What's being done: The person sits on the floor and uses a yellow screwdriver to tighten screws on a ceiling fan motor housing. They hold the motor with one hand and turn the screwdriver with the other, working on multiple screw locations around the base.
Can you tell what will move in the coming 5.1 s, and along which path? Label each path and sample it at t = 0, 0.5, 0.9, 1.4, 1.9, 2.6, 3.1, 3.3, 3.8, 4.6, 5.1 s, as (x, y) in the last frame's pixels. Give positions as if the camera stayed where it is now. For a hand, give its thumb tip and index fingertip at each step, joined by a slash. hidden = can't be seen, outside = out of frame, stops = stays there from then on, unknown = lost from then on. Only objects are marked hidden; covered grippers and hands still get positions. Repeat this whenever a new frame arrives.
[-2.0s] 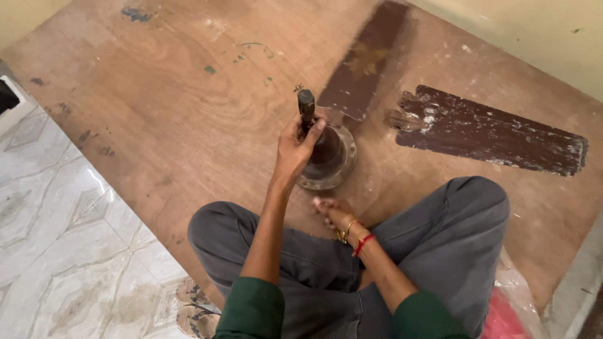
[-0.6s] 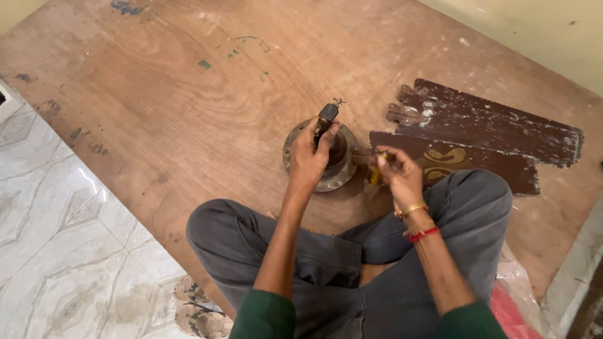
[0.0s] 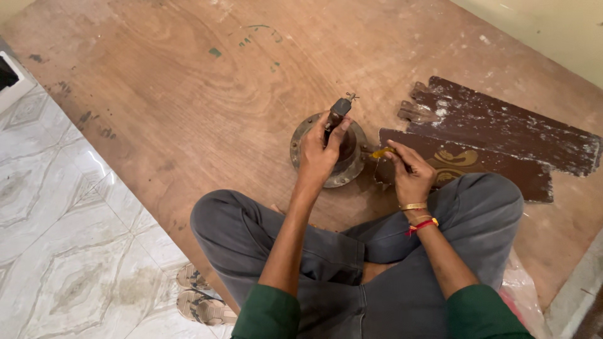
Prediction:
yellow screwdriver: (382, 153) (377, 154) (372, 155) (369, 154) (366, 152) (367, 151) (369, 152) (368, 151) (370, 154) (373, 150) (375, 151)
right hand: (393, 152)/(392, 140) (391, 152)/(387, 141) (382, 155)/(379, 142) (377, 153)/(369, 141) (364, 154)/(365, 144) (371, 148)/(367, 140) (376, 151)/(372, 141) (372, 154)/(373, 141) (373, 155)/(371, 143) (373, 148)/(368, 142) (375, 156)/(380, 146)

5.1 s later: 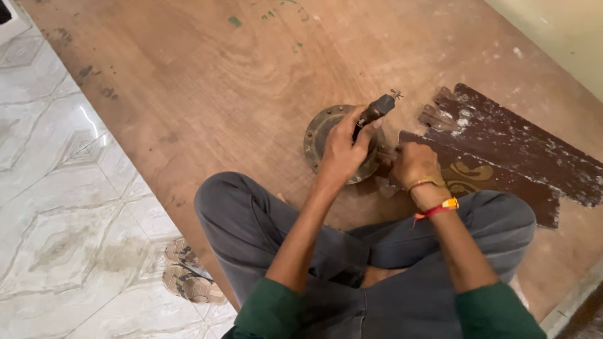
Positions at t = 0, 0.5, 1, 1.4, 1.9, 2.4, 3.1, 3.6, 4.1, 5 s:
right hand: (393, 160)/(398, 149) (392, 158)/(396, 157) (391, 156)/(395, 155) (395, 154)/(399, 161) (393, 155)/(397, 156) (395, 155)/(395, 160) (379, 153)/(389, 156) (379, 160)/(386, 154) (392, 165)/(394, 164) (381, 154)/(393, 163)

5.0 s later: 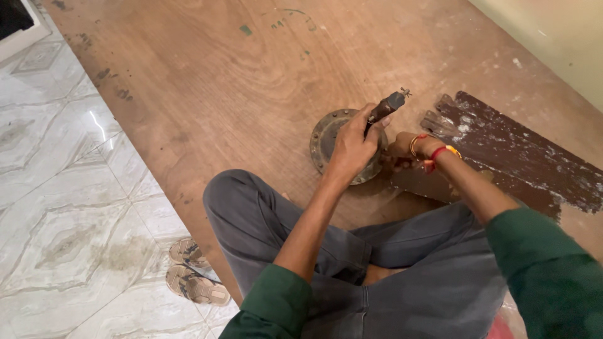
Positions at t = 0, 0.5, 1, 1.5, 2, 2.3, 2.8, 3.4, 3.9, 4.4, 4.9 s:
right hand: (385, 156)/(396, 166) (392, 168)/(389, 165) (378, 162)/(391, 160) (387, 158)/(400, 168) (383, 155)/(401, 159) (384, 156)/(402, 166) (390, 159)/(390, 152) (386, 158)/(393, 157) (390, 163)/(387, 160) (393, 168)/(393, 162) (394, 174)/(380, 164)

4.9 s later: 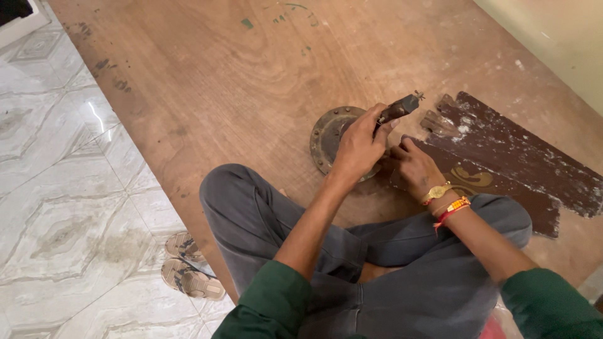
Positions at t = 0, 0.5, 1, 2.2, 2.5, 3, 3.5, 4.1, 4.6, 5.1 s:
yellow screwdriver: hidden hidden hidden hidden hidden (388, 160) (391, 162) (410, 157) (412, 145) (407, 143)
right hand: (395, 174)/(380, 163) (390, 167)/(393, 160) (387, 157)/(398, 155) (394, 165)/(391, 161) (395, 169)/(391, 153) (393, 172)/(387, 151) (392, 173)/(388, 154) (405, 159)/(403, 147) (414, 140)/(420, 138) (405, 139)/(413, 135)

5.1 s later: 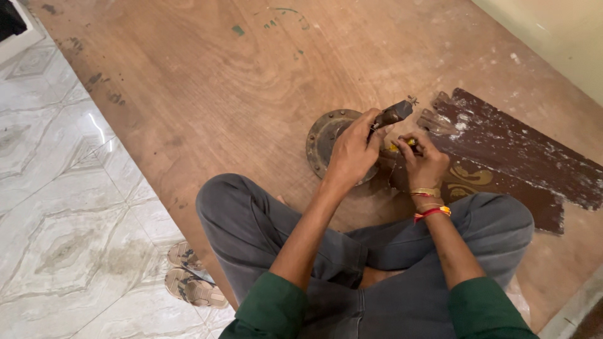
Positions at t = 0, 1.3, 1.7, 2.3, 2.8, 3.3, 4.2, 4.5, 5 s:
ceiling fan motor with downrod: (352, 143) (350, 143) (351, 144) (352, 144) (353, 143) (354, 145) (363, 148) stops
yellow screwdriver: (400, 145) (393, 142) (395, 142) (396, 143) (398, 141) (436, 166) (390, 223) stops
right hand: (398, 140)/(406, 136) (398, 142)/(400, 123) (398, 141)/(401, 124) (398, 143)/(400, 129) (394, 141)/(398, 127) (427, 145)/(430, 131) (380, 170)/(390, 165) (377, 167)/(384, 164) (378, 168)/(385, 163)

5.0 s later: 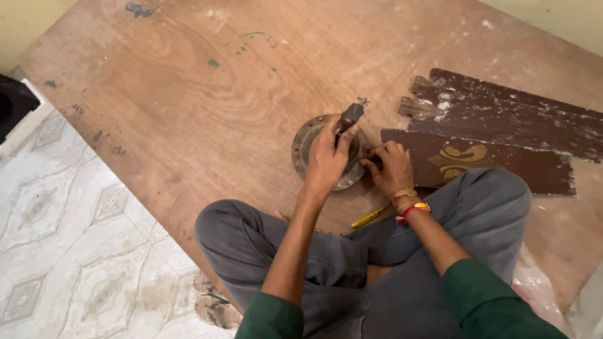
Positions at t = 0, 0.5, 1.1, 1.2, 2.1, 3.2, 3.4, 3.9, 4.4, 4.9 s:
small dark screw: hidden hidden hidden hidden hidden hidden hidden (354, 190) (356, 205) (356, 205)
right hand: (364, 161)/(370, 155) (364, 161)/(366, 155) (358, 165)/(364, 155) (362, 162)/(361, 155) (351, 208)/(352, 204) (372, 160)/(362, 151) (369, 163)/(360, 150) (358, 190)/(358, 184) (358, 201)/(353, 195) (406, 188)/(399, 147)

